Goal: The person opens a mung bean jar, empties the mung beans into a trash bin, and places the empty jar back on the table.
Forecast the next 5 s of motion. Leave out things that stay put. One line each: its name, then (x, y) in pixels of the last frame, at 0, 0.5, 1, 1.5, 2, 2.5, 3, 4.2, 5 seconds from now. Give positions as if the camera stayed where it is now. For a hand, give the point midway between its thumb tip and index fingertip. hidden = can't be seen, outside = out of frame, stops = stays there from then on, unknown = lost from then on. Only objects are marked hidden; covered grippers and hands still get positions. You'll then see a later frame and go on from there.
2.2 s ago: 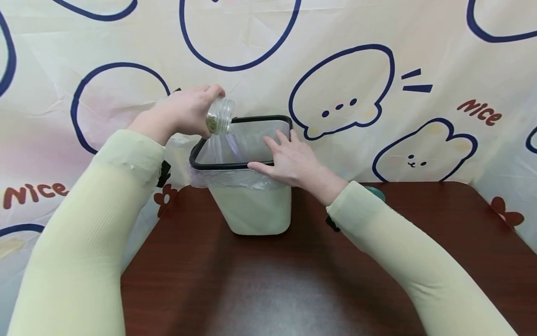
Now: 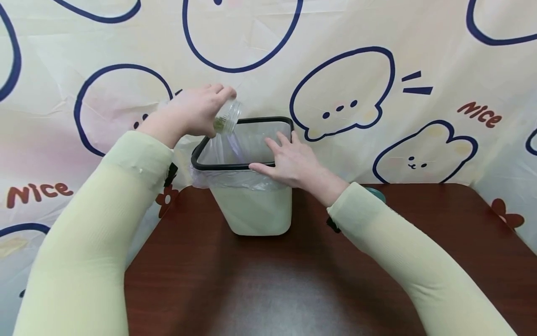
left hand: (218, 114) (218, 118) (218, 122) (216, 111) (216, 123) (221, 118) (219, 119) (219, 114) (222, 100)

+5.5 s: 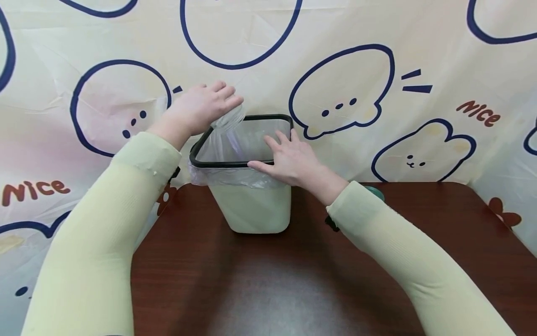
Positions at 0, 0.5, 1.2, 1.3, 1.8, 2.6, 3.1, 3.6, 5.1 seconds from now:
clear open plastic jar: (226, 113) (227, 114) (224, 117) (223, 114) (221, 102) (210, 94) (186, 94) (158, 109) (161, 207)
left hand: (221, 104) (220, 103) (217, 109) (217, 105) (217, 102) (210, 90) (190, 88) (159, 98) (161, 202)
right hand: (253, 150) (252, 150) (253, 150) (253, 150) (253, 151) (253, 151) (253, 151) (253, 151) (300, 159)

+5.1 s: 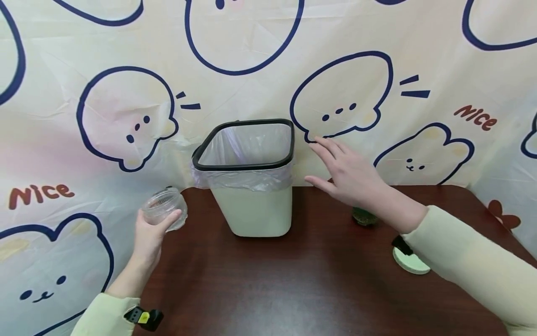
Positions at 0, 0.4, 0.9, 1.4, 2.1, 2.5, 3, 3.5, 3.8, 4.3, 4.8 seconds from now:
clear open plastic jar: (165, 209) (184, 228) (194, 235) (197, 239) (199, 243) stops
left hand: (164, 205) (180, 223) (190, 233) (193, 238) (196, 243) (195, 245) (191, 237) (207, 232) (224, 233) (247, 237) (274, 237)
right hand: (301, 162) (330, 183) (345, 209) (360, 217) (375, 215) (384, 214) (393, 211) (395, 206) (394, 203) (388, 200) (380, 199)

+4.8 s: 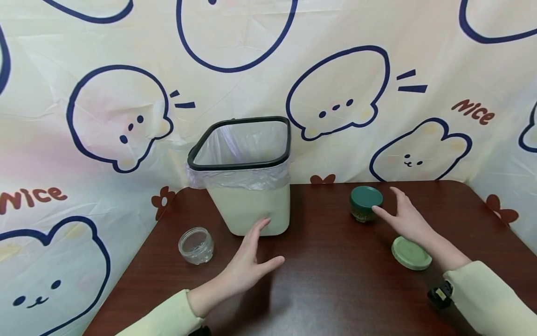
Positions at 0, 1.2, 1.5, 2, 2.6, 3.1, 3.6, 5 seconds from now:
mung bean jar with dark green lid: (366, 203) (366, 203) (366, 203) (365, 202) (361, 206) (357, 204) (357, 197) (345, 195)
left hand: (272, 236) (304, 232) (309, 230) (318, 224) (323, 217) (325, 208) (334, 190) (340, 188)
right hand: (378, 196) (365, 204) (363, 204) (362, 202) (357, 205) (351, 201) (353, 196) (339, 199)

